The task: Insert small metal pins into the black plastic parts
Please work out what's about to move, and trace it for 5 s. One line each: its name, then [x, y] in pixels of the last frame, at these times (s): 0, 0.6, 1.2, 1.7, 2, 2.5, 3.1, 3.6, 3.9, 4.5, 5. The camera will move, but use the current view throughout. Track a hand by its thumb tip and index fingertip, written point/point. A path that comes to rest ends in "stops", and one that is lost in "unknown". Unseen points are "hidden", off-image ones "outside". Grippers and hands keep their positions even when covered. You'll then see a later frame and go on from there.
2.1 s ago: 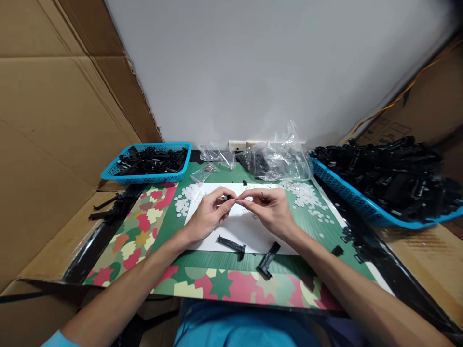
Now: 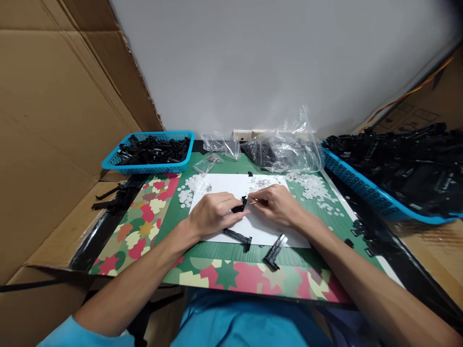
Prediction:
left hand: [246, 212]/[241, 209] [246, 212]/[240, 211] [245, 212]/[238, 212] [244, 212]/[239, 210] [239, 211]/[237, 209] [240, 211]/[237, 209] [240, 211]/[236, 207] [240, 210]/[236, 206] [239, 208]/[235, 206] [237, 212]/[232, 210] [238, 212]/[234, 211]
right hand: [257, 203]/[261, 210] [253, 202]/[258, 207] [251, 202]/[255, 207] [257, 179]/[251, 191] [247, 177]/[248, 193] [247, 177]/[248, 192] [246, 180]/[248, 195] [246, 180]/[247, 195] [247, 180]/[247, 195] [259, 174]/[257, 187] [246, 195]/[248, 201]

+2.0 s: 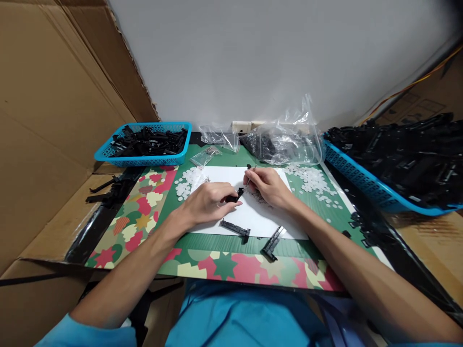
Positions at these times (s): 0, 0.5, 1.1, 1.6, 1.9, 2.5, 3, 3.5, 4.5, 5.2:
right hand: [246, 169]/[247, 185] [246, 169]/[247, 185] [245, 172]/[247, 188] [245, 172]/[245, 188] [246, 172]/[245, 188] [259, 166]/[256, 179] [245, 187]/[247, 193] [247, 191]/[246, 194] [255, 166]/[248, 178] [247, 175]/[249, 188]

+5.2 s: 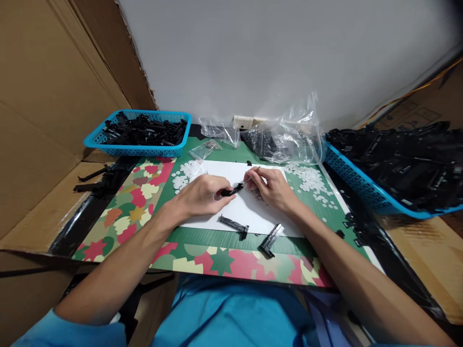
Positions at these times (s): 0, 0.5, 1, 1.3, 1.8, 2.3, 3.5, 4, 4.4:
black plastic part: [231, 191] [232, 189] [234, 170] [288, 155] [411, 101] hidden hidden hidden hidden
black plastic part: [271, 240] [271, 240] [271, 240] [271, 240] [271, 240] [271, 240] [270, 240] [255, 192] [246, 182]
left hand: [233, 196]/[230, 195] [233, 196]/[229, 196] [232, 174]/[231, 169] [231, 172]/[232, 161] [228, 181]/[239, 178] [223, 176]/[234, 175] [207, 162]/[214, 164] [231, 171]/[238, 174] [244, 184]/[245, 182]
right hand: [249, 171]/[249, 184] [244, 174]/[249, 188] [253, 167]/[244, 168] [282, 156]/[281, 154] [393, 113]/[398, 115] [389, 100]/[398, 110] [282, 241]/[271, 231] [263, 197]/[266, 196] [260, 183]/[258, 182]

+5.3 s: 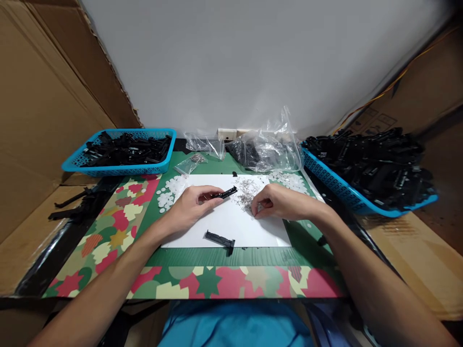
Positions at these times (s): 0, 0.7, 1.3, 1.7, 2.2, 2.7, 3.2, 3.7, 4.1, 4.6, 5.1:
black plastic part: [224, 195] [224, 206] [226, 214] [224, 215] [219, 214] [222, 216] [222, 213] [223, 215] [219, 219] [219, 220] [210, 210]
left hand: [225, 198]/[227, 193] [222, 193]/[225, 202] [229, 198]/[224, 206] [230, 199]/[224, 208] [217, 185]/[226, 193] [211, 180]/[227, 195] [211, 181]/[226, 194] [214, 184]/[226, 193] [218, 190]/[227, 197] [218, 193]/[222, 196] [204, 180]/[211, 199]
right hand: [257, 217]/[258, 218] [235, 200]/[235, 201] [230, 197]/[226, 195] [231, 200]/[230, 202] [222, 202]/[224, 202] [220, 203]/[225, 204] [223, 204]/[225, 206] [225, 205]/[227, 206] [223, 206]/[223, 209] [223, 204]/[219, 209] [214, 216]/[220, 208]

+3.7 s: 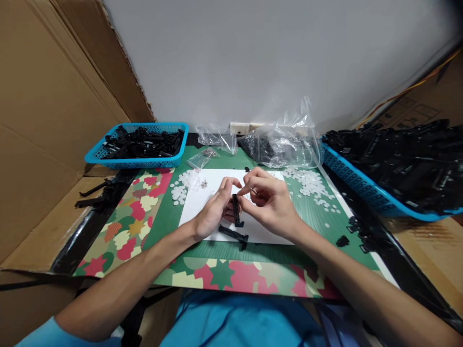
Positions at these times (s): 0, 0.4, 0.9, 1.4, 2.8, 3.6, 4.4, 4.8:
black plastic part: [237, 210] [234, 213] [234, 214] [225, 204] [247, 207] [248, 208] [212, 160] [200, 157]
left hand: [229, 178]/[240, 188] [234, 184]/[241, 192] [235, 188]/[236, 190] [220, 173]/[225, 193] [240, 211]/[242, 213] [240, 210]/[240, 211] [207, 166]/[205, 162] [197, 159]/[196, 158]
right hand: [240, 200]/[243, 201] [238, 201]/[238, 203] [238, 199]/[234, 203] [230, 210]/[236, 203] [242, 187]/[249, 203] [244, 190]/[248, 203] [252, 155]/[252, 174] [219, 189]/[224, 189]

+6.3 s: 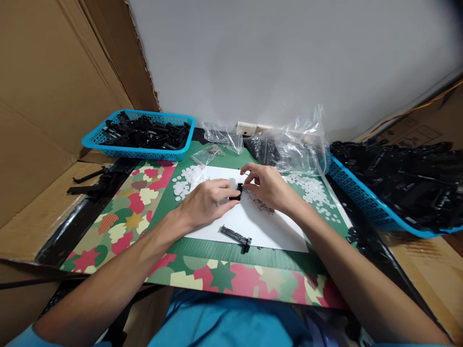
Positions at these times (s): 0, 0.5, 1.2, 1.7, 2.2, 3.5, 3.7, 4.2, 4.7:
left hand: [235, 200]/[240, 196] [236, 201]/[239, 197] [233, 201]/[236, 199] [234, 202]/[238, 199] [234, 202]/[238, 198] [238, 198]/[235, 198] [237, 198]/[235, 199] [237, 200]/[234, 200] [235, 196]/[228, 201]
right hand: [249, 185]/[241, 176] [249, 183]/[236, 173] [244, 179]/[241, 178] [244, 178]/[247, 183] [245, 182]/[245, 188] [246, 184]/[245, 186] stops

